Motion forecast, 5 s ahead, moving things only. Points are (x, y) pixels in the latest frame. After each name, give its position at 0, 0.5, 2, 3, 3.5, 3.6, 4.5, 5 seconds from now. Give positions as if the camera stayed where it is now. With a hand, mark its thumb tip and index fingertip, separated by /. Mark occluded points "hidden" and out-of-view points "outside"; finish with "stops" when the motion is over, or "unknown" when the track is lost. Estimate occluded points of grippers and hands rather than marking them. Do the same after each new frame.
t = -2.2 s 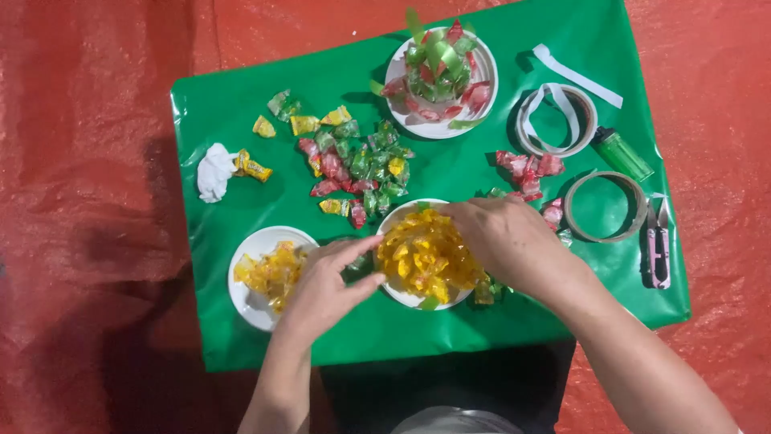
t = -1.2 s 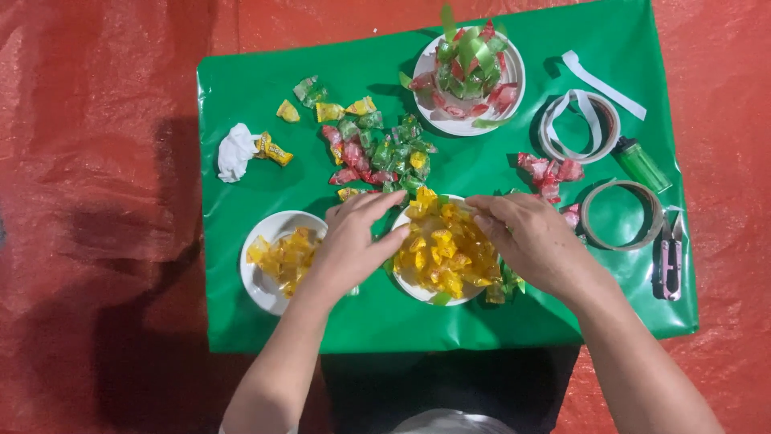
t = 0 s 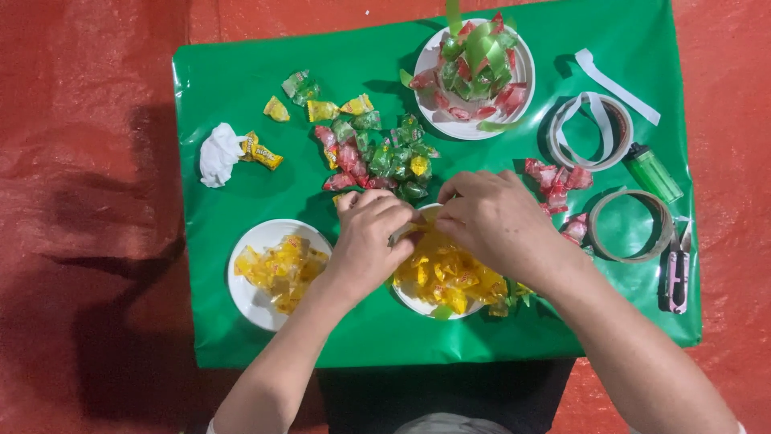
yellow wrapped candy: hidden hidden hidden (434, 237) (421, 245) (421, 247) (406, 254) (398, 258)
left hand: (417, 234)/(419, 219) (409, 236)/(413, 229) (419, 246)/(427, 224) (437, 243)/(448, 228) (420, 250)/(433, 238) (416, 252)/(429, 240) (414, 254)/(413, 245) (413, 254)/(412, 247)
right hand: (437, 225)/(438, 219) (443, 224)/(448, 220) (486, 238)/(480, 228) (490, 237)/(474, 226) (491, 250)/(474, 242) (485, 241)/(463, 231) (456, 244)/(435, 230) (493, 333)/(505, 312)

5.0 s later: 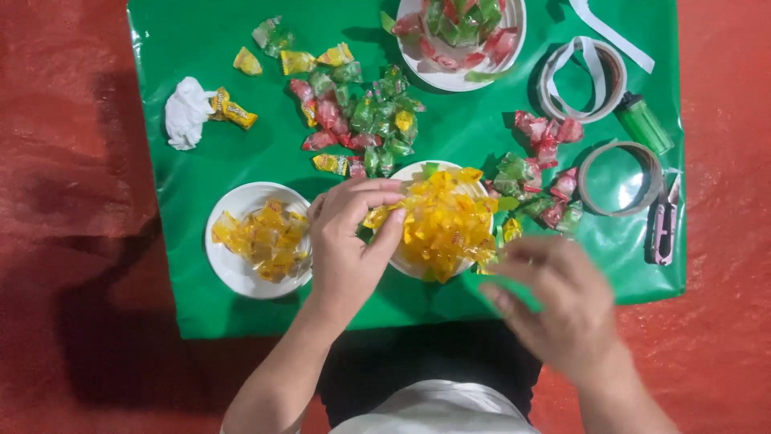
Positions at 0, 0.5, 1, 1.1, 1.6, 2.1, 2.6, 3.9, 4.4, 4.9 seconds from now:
yellow wrapped candy: (382, 215) (385, 217) (385, 219) (384, 219) (389, 240) (400, 273) (404, 272) (400, 271) (389, 275) hidden
left hand: (399, 210)/(397, 202) (399, 216)/(398, 204) (397, 221)/(398, 211) (397, 221)/(398, 210) (380, 248)/(385, 237) (393, 279)/(391, 277) (395, 278)/(394, 274) (392, 275)/(390, 276) (382, 274)/(384, 273) (391, 256)/(389, 255)
right hand: (482, 287)/(494, 266) (446, 281)/(460, 269) (467, 262)/(470, 265) (463, 263)/(470, 265) (464, 263)/(469, 262) (432, 293)/(440, 283) (436, 282)/(438, 284) (458, 283)/(465, 276) (457, 286)/(460, 277) (461, 287)/(459, 279)

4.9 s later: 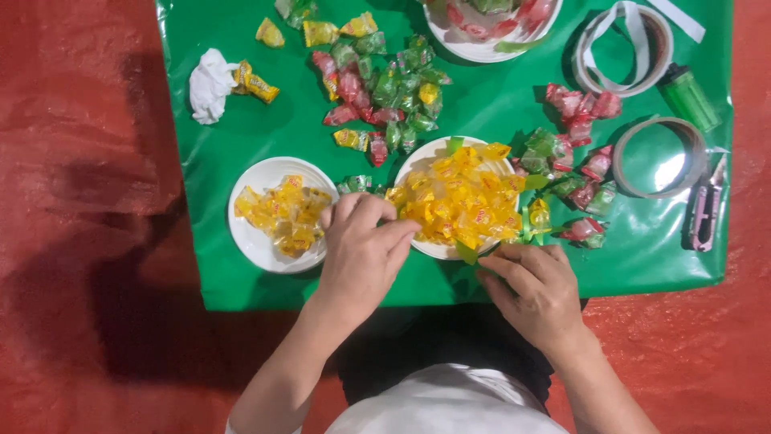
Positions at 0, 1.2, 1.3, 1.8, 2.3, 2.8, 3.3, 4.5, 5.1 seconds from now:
yellow wrapped candy: hidden hidden hidden (401, 259) (416, 269) (407, 266) (380, 207) (381, 194) (394, 185)
left hand: (413, 231)/(411, 230) (369, 292)/(373, 279) (383, 279)/(392, 267) (395, 272)/(396, 248) (406, 259)/(393, 254) (401, 268)/(398, 258) (368, 218)/(379, 197) (375, 195)/(383, 180) (392, 188)/(397, 176)
right hand: (483, 266)/(482, 257) (447, 305)/(451, 297) (469, 295)/(473, 285) (497, 280)/(499, 268) (422, 270)/(425, 259) (421, 265)/(418, 253) (415, 259)/(417, 254) stops

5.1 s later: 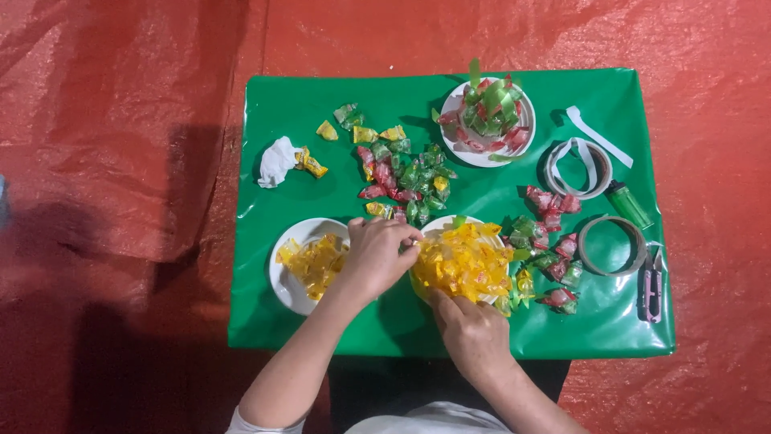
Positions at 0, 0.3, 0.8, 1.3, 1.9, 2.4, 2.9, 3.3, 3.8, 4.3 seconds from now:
yellow wrapped candy: (419, 244) (416, 247) (417, 245) (432, 225) (439, 230) hidden hidden hidden hidden hidden
left hand: (418, 246)/(422, 237) (409, 257)/(414, 236) (415, 253)/(419, 236) (430, 231)/(436, 216) (440, 236)/(447, 222) (430, 233)/(443, 221) (409, 231)/(430, 208) (394, 250)/(406, 227) (405, 231)/(410, 210) (408, 241)/(412, 226)
right hand: (432, 300)/(437, 294) (434, 297)/(436, 297) (442, 297)/(442, 300) (445, 299)/(440, 294) (449, 297)/(440, 300) (442, 304)/(437, 302) (434, 236)/(443, 229) (445, 222)/(445, 224) (456, 220)/(451, 227) (447, 217)/(442, 224)

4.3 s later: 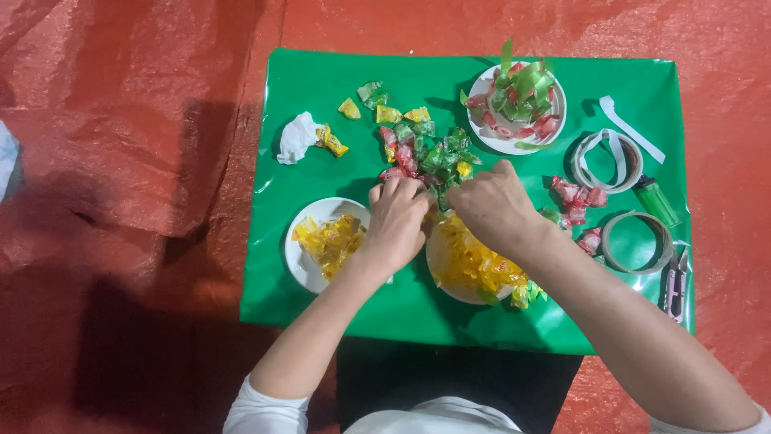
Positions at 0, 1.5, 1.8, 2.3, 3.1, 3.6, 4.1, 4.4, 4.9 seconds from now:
left hand: (427, 224)/(432, 210) (428, 257)/(428, 241) (431, 254)/(429, 245) (430, 243)/(442, 232) (434, 255)/(438, 224) (420, 236)/(432, 214) (419, 237)/(428, 214) (419, 234)/(429, 210) (429, 208)/(441, 194)
right hand: (470, 201)/(464, 209) (472, 205)/(467, 216) (459, 211)/(464, 206) (488, 207)/(489, 198) (579, 259)/(572, 240) (605, 285)/(604, 273) (598, 288)/(596, 274) (598, 285)/(597, 271) (590, 278)/(586, 266)

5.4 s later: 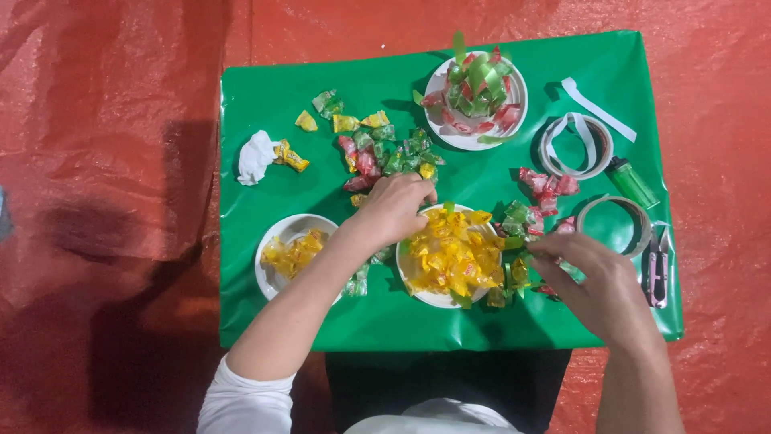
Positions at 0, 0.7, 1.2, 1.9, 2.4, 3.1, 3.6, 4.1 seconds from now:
left hand: (423, 219)/(433, 202) (414, 217)/(420, 211) (411, 213)/(422, 189) (414, 219)/(415, 200) (423, 218)/(433, 201) (414, 227)/(432, 211) (417, 232)/(430, 216) (418, 234)/(433, 221)
right hand: (536, 262)/(531, 248) (444, 201)/(448, 199) (446, 198)/(447, 196) (447, 201)/(448, 189) (479, 212)/(475, 193) (552, 229)/(553, 205) (566, 240)/(567, 215) (563, 243)/(561, 219)

